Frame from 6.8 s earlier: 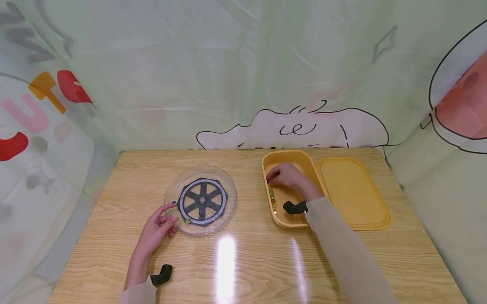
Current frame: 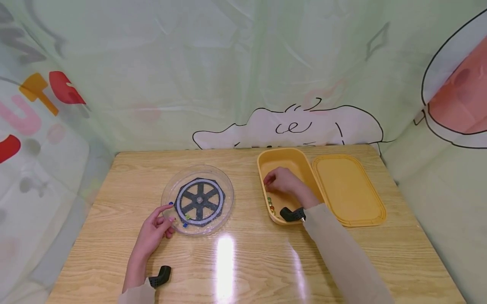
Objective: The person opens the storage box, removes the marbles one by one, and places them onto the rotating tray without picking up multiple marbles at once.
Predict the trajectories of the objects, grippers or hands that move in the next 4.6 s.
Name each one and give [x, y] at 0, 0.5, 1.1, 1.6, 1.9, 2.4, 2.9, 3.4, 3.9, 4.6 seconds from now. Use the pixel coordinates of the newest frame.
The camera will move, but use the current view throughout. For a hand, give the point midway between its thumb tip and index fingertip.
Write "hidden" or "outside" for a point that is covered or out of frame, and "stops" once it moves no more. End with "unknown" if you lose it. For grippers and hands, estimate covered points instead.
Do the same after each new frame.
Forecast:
yellow-green glass marble: [266, 185] [268, 182] [267, 174] [259, 168] [245, 175] [221, 194] [212, 204] [212, 206] [214, 212] [214, 212]
right hand: [277, 187] [279, 182] [277, 173] [269, 170] [255, 176] [231, 194] [222, 204] [222, 204] [238, 187] [274, 170]

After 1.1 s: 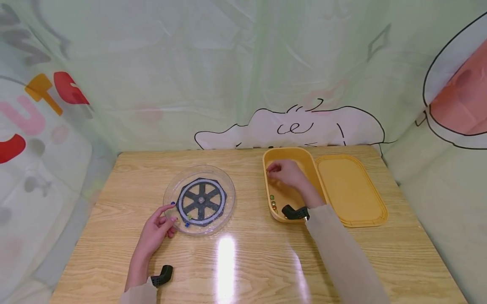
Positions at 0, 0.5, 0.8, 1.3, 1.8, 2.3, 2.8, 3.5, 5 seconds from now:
yellow-green glass marble: [269, 174] [261, 169] [247, 175] [222, 194] [214, 204] [214, 206] [216, 211] stops
right hand: [279, 174] [271, 170] [257, 176] [233, 194] [224, 204] [224, 204] [239, 188] [275, 171] [284, 198]

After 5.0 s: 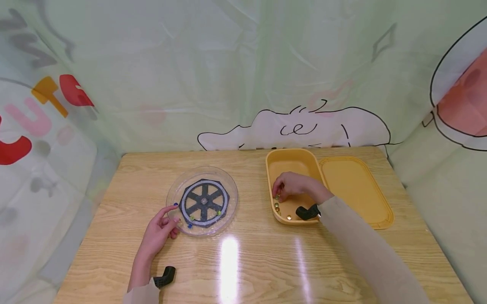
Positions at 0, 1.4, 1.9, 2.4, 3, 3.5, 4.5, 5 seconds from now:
green glass marble: [275, 198] [274, 183] [262, 181] [231, 196] [213, 202] [211, 204] [211, 225] [211, 225]
right hand: [288, 199] [286, 181] [271, 183] [242, 197] [224, 202] [222, 204] [248, 185] [271, 180]

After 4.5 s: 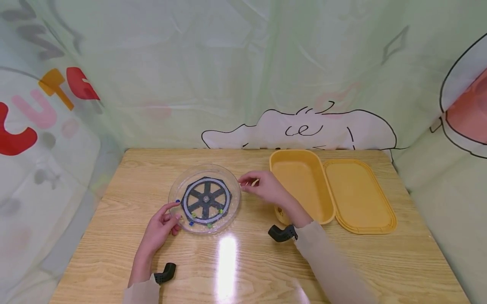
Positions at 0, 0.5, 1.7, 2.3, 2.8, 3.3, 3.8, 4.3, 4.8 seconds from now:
green glass marble: [279, 206] [279, 206] [279, 206] [279, 207] [278, 206] [281, 197] [274, 189] [251, 185] [229, 192]
right hand: [251, 185] [274, 180] [292, 205] [291, 208] [291, 206] [291, 198] [284, 191] [261, 187] [239, 193]

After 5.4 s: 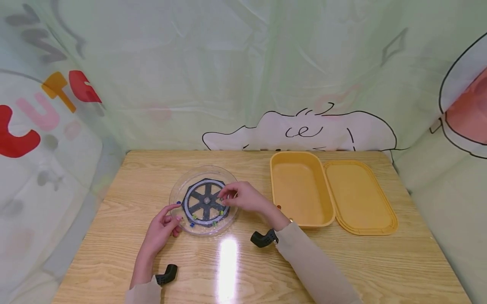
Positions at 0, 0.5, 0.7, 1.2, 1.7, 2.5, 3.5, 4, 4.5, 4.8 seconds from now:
green glass marble: [222, 200] [223, 201] [223, 204] [216, 222] stops
right hand: [232, 200] [234, 202] [234, 202] [236, 200] [249, 189] [283, 184] [289, 198] [290, 207] [290, 208] [291, 203]

